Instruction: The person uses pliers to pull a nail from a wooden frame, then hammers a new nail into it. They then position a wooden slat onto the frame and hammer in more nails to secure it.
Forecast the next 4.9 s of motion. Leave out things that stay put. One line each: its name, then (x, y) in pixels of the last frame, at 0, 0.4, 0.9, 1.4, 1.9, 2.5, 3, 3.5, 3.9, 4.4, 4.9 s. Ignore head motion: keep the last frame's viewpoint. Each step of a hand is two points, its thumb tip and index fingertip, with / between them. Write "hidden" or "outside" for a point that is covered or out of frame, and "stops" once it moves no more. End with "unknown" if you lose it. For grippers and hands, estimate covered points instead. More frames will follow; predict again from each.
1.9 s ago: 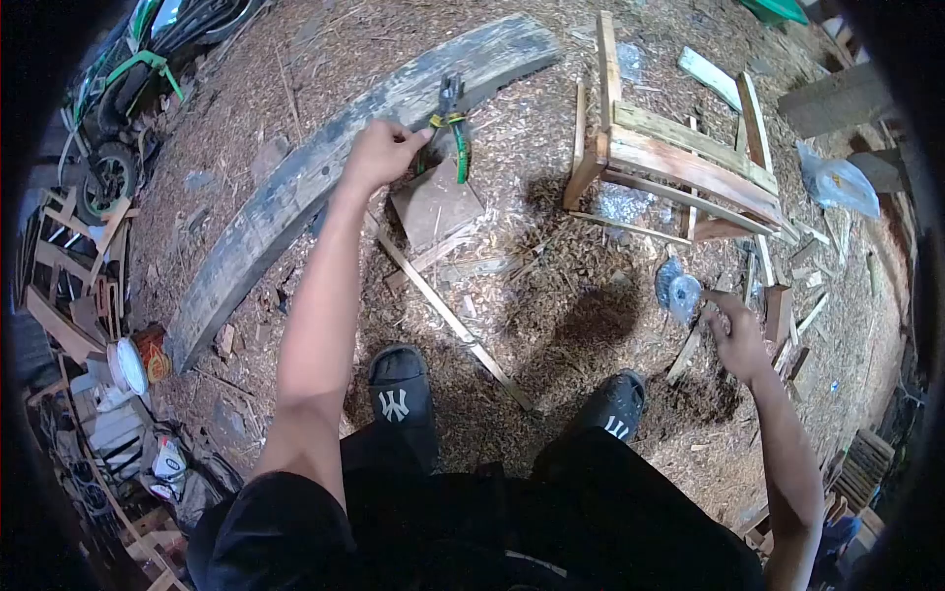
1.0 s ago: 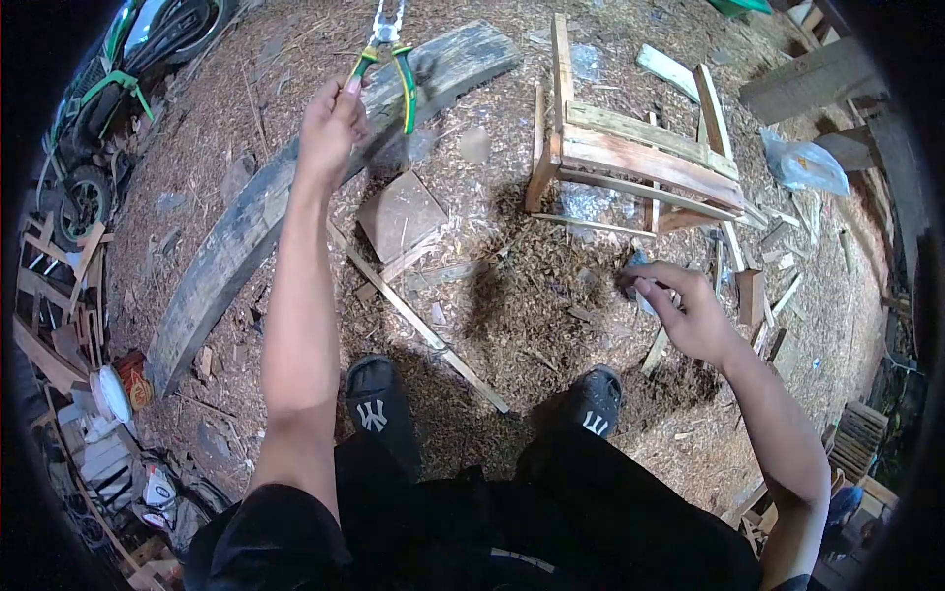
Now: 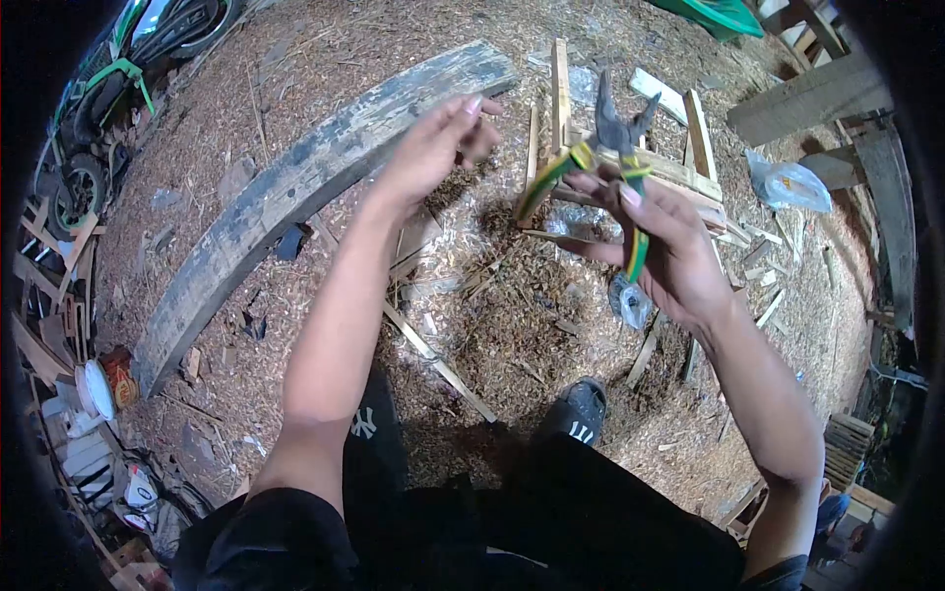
green and yellow pliers: (608, 167) (594, 205) (591, 225) (595, 248) (601, 242) (585, 258) (600, 257) (602, 263) (601, 267) (612, 252) (614, 249)
slatted wooden frame: (657, 170) (657, 170) (641, 194) (637, 206) (632, 209) (632, 218) (630, 222) (622, 225) (632, 233) stops
left hand: (482, 103)/(502, 112) (505, 83)/(537, 102) (549, 95)/(575, 106) (564, 103)/(575, 118) (580, 118)/(582, 122) (574, 121)/(578, 138) (588, 136)/(588, 142) (586, 138)/(586, 141) (593, 142)/(591, 140) (593, 146)/(590, 142) (609, 195)/(594, 154)
right hand: (627, 188)/(590, 172) (635, 203)/(574, 193) (619, 216)/(562, 223) (614, 225)/(581, 275) (601, 218)/(594, 261) (614, 229)/(563, 259) (613, 226)/(589, 273) (608, 235)/(614, 294) (618, 240)/(599, 293) (613, 259)/(632, 301) (609, 261)/(635, 289)

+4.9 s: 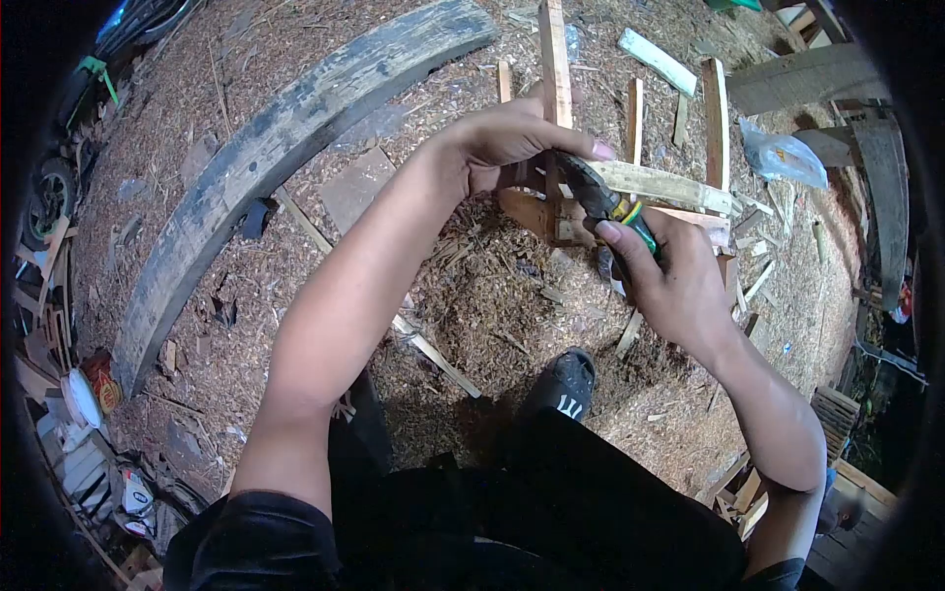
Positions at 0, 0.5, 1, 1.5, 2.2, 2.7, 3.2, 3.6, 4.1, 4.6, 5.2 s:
green and yellow pliers: (613, 216) (621, 217) (627, 214) (643, 224) (657, 256) (619, 297) (570, 310) stops
slatted wooden frame: (650, 198) (653, 203) (651, 198) (631, 176) (629, 172) (634, 153) (630, 152) (620, 152) (620, 157) (622, 159) (625, 165)
left hand: (606, 153)/(586, 110) (610, 166)/(591, 115) (609, 163)/(583, 113) (597, 133)/(575, 97) (593, 124)/(561, 91) (583, 88)/(579, 84) (563, 81)/(569, 76) (561, 82)/(568, 74) (573, 81)/(580, 80) (590, 106)/(580, 80) (564, 88)/(569, 79)
right hand: (606, 228)/(634, 260) (613, 236)/(637, 248) (615, 244)/(646, 247) (642, 258)/(677, 252) (670, 240)/(656, 286) (614, 299)/(626, 311) (637, 258)/(633, 245) (664, 149)/(656, 124) (662, 150)/(655, 130) (675, 165)/(675, 138) (632, 274)/(625, 270)

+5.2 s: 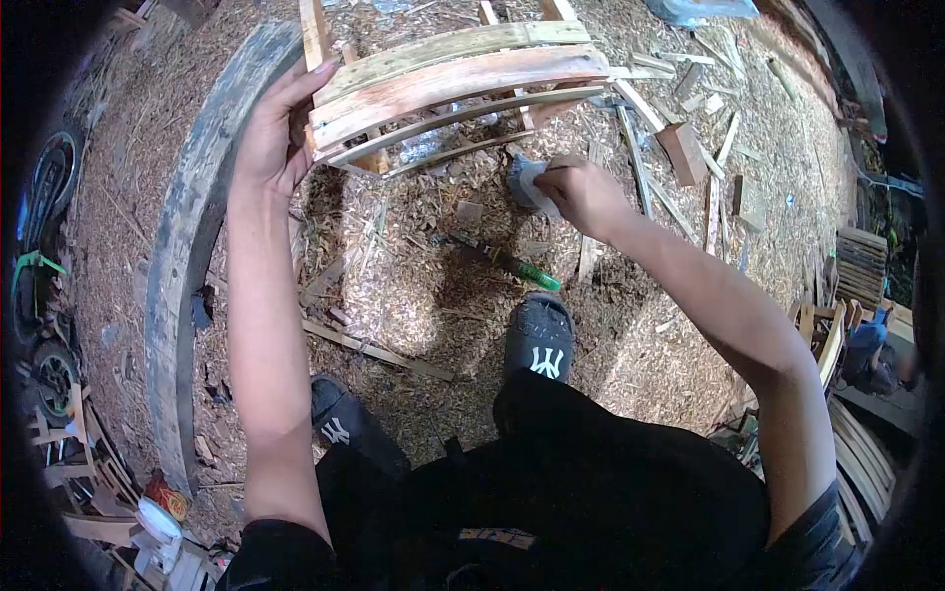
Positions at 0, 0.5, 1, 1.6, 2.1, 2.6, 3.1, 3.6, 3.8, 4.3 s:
slatted wooden frame: (450, 89) (450, 87) (451, 86) (419, 88) (410, 101) (411, 105) (414, 106) (409, 106) (408, 109) (403, 112)
small metal nail: hidden hidden (556, 182) (413, 70) (297, 83) (296, 86) (291, 93) stops
right hand: (550, 193)/(543, 191) (560, 187)/(548, 183) (568, 187)/(559, 181) (436, 71)/(432, 66) (312, 83)/(310, 69) (311, 86)/(311, 72) (311, 87)/(308, 77) (331, 107)/(304, 88) (324, 103)/(304, 87) (321, 101)/(297, 91)

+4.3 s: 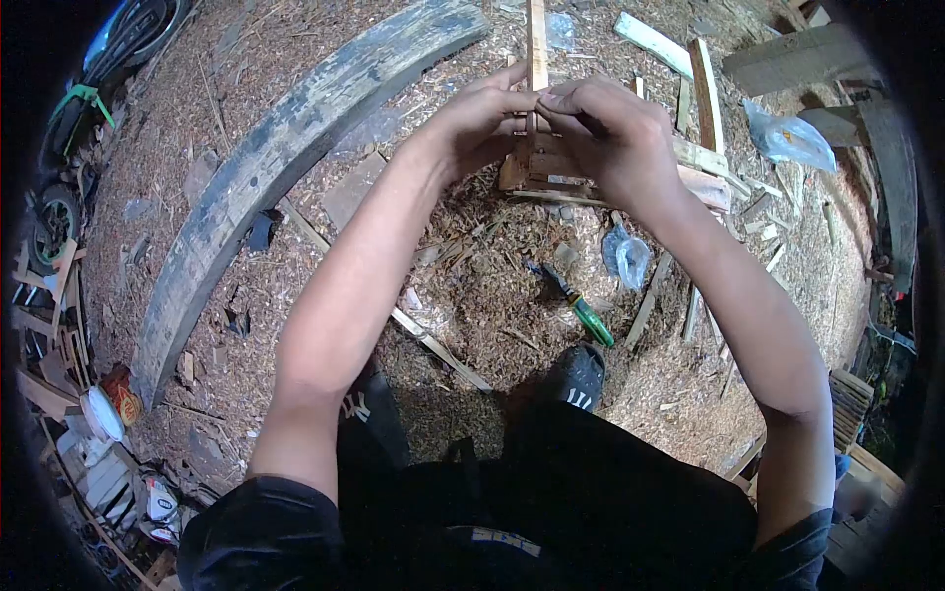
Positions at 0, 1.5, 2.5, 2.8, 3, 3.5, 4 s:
slatted wooden frame: (594, 163) (575, 166) (565, 168) (570, 167) stops
short wooden stick: hidden (372, 251) (372, 251) (377, 244) (382, 241) (379, 131) (509, 132)
left hand: (549, 98)/(550, 69) (375, 146)/(375, 162) (362, 204)/(342, 175) (361, 265)/(341, 252) (343, 269)/(346, 268) (376, 146)/(375, 146) (501, 146)/(505, 137)

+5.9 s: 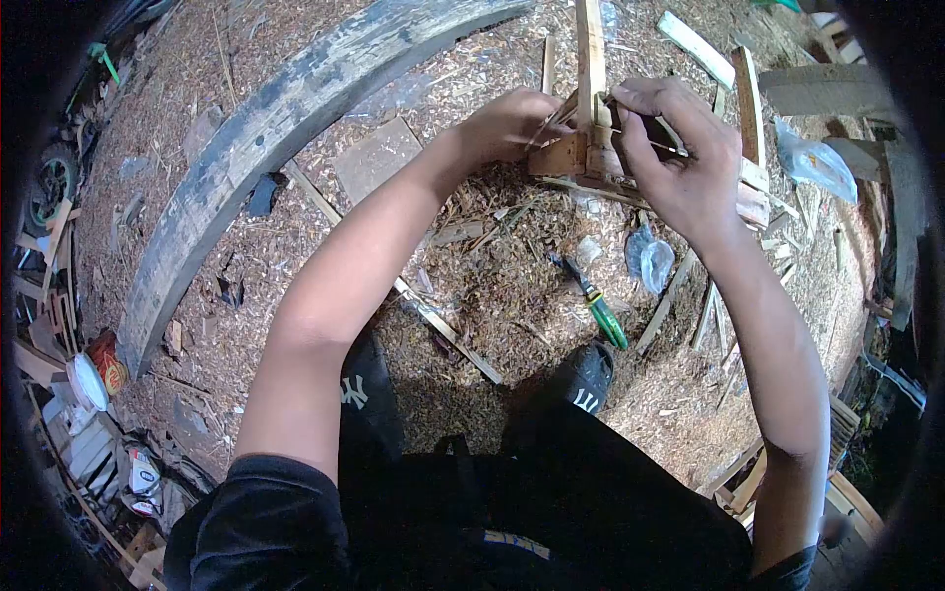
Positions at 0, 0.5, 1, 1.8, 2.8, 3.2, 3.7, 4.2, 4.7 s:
green and yellow pliers: (594, 298) (594, 298) (594, 298) (594, 298) (594, 298) (593, 296) (610, 289) stops
slatted wooden frame: (632, 160) (634, 158) (634, 160) (644, 163) (655, 158) (675, 170) (687, 174) (680, 171) (673, 170)
wooden-handled hammer: (703, 310) (703, 310) (703, 310) (703, 310) (703, 310) (703, 310) (703, 310) (747, 284) (796, 287)
short wooden stick: (557, 118) (558, 120) (554, 132) (491, 190) stops
left hand: (572, 139)/(569, 141) (562, 154)/(577, 139) (560, 155)/(584, 142) (558, 98)/(569, 79) (594, 103)/(606, 97) stops
right hand: (634, 112)/(626, 97) (636, 115)/(627, 101) (636, 117)/(627, 99) (655, 123)/(634, 104) (707, 147)/(682, 102) (606, 306)/(620, 291) (662, 308)/(664, 302) (706, 303)/(712, 305) (740, 296)/(743, 293)

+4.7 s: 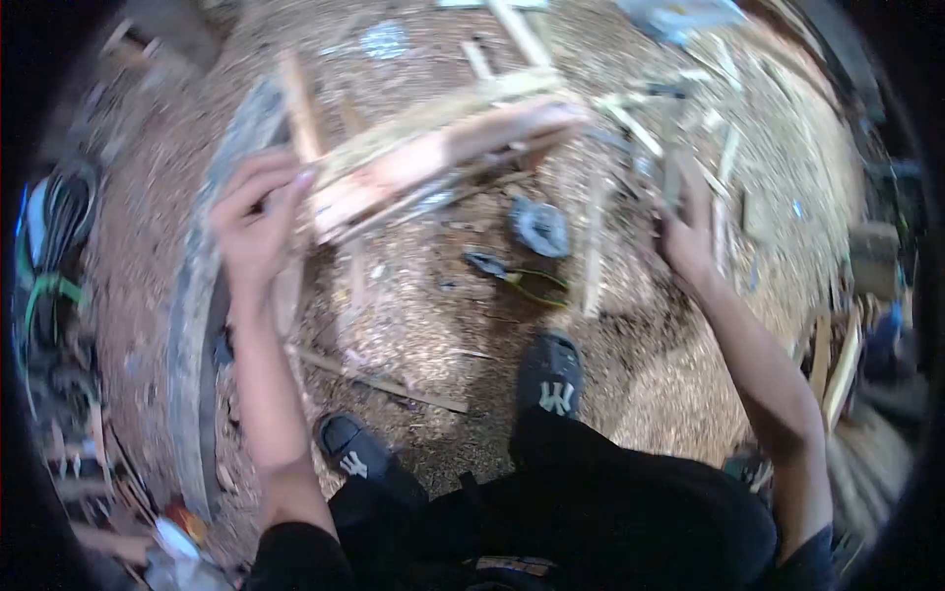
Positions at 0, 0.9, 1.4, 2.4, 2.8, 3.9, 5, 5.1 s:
slatted wooden frame: (440, 151) (394, 158) stops
wooden-handled hammer: (672, 155) (273, 214) (270, 178) (274, 222) (296, 210) (265, 215) (255, 222) (265, 234)
left hand: (304, 180)/(301, 171) (315, 172)/(305, 162) (312, 173)/(308, 166) (308, 178)/(305, 163) (348, 193)/(309, 157) stops
right hand: (657, 201)/(664, 194) (552, 238)/(502, 170) (557, 219)/(501, 140) (546, 230)/(497, 165) (552, 228)/(511, 166) (548, 229)/(494, 164) (541, 234)/(491, 173) (543, 241)/(498, 182)

